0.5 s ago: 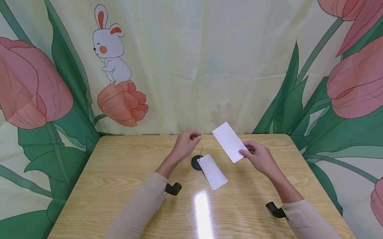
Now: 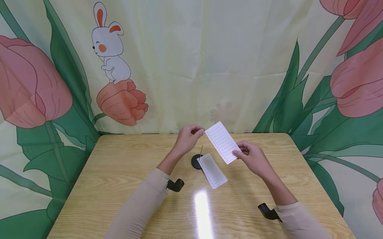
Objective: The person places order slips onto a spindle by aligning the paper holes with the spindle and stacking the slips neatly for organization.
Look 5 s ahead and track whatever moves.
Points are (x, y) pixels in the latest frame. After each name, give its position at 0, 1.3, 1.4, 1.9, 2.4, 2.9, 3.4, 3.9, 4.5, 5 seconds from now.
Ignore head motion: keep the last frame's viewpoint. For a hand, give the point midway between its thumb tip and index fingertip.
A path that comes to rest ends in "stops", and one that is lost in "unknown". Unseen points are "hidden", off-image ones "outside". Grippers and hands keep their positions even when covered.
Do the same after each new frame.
white paper order slip: (223, 142) (218, 151) (218, 151) (219, 154) (218, 154) (218, 154) (218, 155) (216, 159) (214, 163) (212, 169)
left hand: (206, 131) (205, 140) (205, 140) (205, 143) (205, 143) (204, 143) (205, 144) (205, 147) (203, 151) (203, 156)
right hand: (235, 151) (230, 158) (230, 158) (231, 160) (231, 161) (230, 160) (230, 162) (227, 167) (225, 171) (224, 176)

